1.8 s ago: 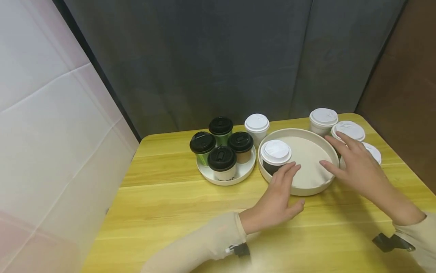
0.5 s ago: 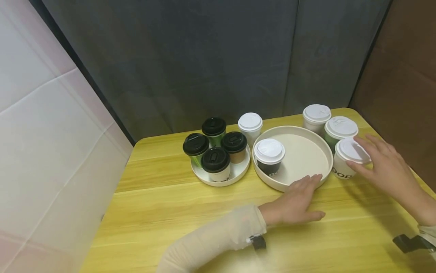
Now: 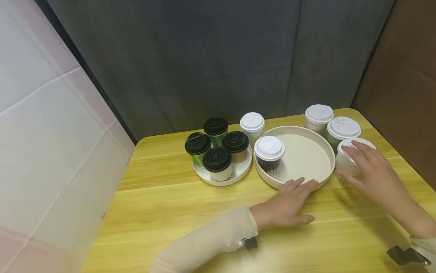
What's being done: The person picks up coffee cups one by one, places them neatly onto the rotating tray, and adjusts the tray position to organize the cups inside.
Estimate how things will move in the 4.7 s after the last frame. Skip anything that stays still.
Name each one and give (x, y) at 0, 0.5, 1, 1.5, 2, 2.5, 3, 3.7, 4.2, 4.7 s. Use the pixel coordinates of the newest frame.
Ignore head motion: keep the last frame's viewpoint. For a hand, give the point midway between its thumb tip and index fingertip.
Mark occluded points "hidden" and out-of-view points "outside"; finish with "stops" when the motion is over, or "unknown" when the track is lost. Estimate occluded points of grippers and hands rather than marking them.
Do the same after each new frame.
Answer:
black cup with white lid: (269, 155) (267, 150) (266, 144) stops
white cup with white lid: (352, 157) (352, 157) (352, 157) (352, 157) (352, 157) (352, 157) (355, 158) (356, 153) (332, 153) (303, 153)
left hand: (304, 198) (293, 199) unknown
right hand: (329, 160) (307, 175) (301, 183) (298, 185) (315, 166) (344, 150) (342, 150) (345, 144) (324, 142) (296, 145)

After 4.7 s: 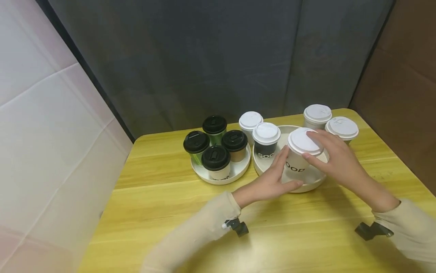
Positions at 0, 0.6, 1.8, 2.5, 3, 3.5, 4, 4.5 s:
black cup with white lid: (266, 141) (266, 141) (266, 141) (266, 141) (266, 141) (266, 138) (266, 137) (271, 131)
white cup with white lid: (302, 152) (283, 157) (276, 161) (277, 161) (277, 161) (277, 161) (276, 160) (269, 155)
left hand: (284, 161) (266, 167) (259, 175) (263, 192) (286, 201) (288, 202) (283, 202) (271, 197)
right hand: (294, 144) (275, 150) (268, 159) (283, 160) (307, 166) (311, 167) (310, 170) (300, 179)

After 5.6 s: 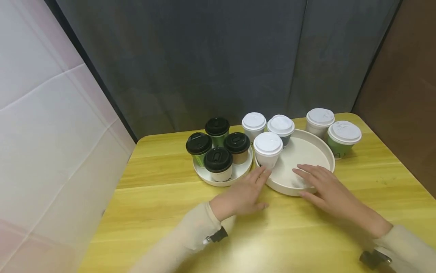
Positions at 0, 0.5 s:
left hand: (259, 184) (257, 139)
right hand: (286, 180) (269, 133)

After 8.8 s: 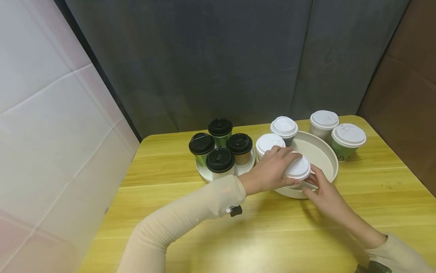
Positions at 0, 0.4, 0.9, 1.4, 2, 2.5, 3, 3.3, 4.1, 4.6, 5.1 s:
black cup with white lid: (284, 132) (284, 132) (284, 132) (284, 132) (284, 133) (291, 132) (298, 134) (302, 135) (302, 135) (305, 136) (311, 138)
white cup with white lid: (269, 149) (269, 149) (269, 149) (269, 149) (269, 153) (269, 144) (273, 138) (275, 136) (275, 136) (278, 135) (282, 134)
white cup with white lid: (294, 172) (294, 172) (292, 169) (292, 169) (290, 170) (281, 166) (274, 161) (272, 159) (272, 159) (271, 156) (270, 153)
left hand: (289, 169) (291, 169) (307, 190) (302, 214) (296, 211) (283, 206) (269, 196) (265, 193) (279, 203) (274, 200) (266, 194)
right hand: (294, 174) (296, 174) (306, 169) (309, 180) (306, 182) (303, 182) (299, 184) (297, 184) (295, 185) stops

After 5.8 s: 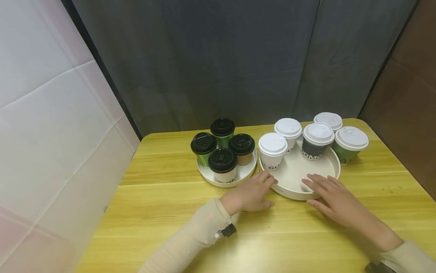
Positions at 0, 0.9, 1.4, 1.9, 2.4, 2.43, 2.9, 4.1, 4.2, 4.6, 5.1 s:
green cup with white lid: (349, 145) (349, 145) (349, 145) (348, 145) (347, 145) (348, 145) (350, 144) (360, 144) (361, 144) (360, 147) (351, 152)
right hand: (294, 189) (330, 154) (338, 138) (336, 136) (336, 136) (336, 136) (339, 135) (350, 133) (351, 132) (350, 134) (340, 139)

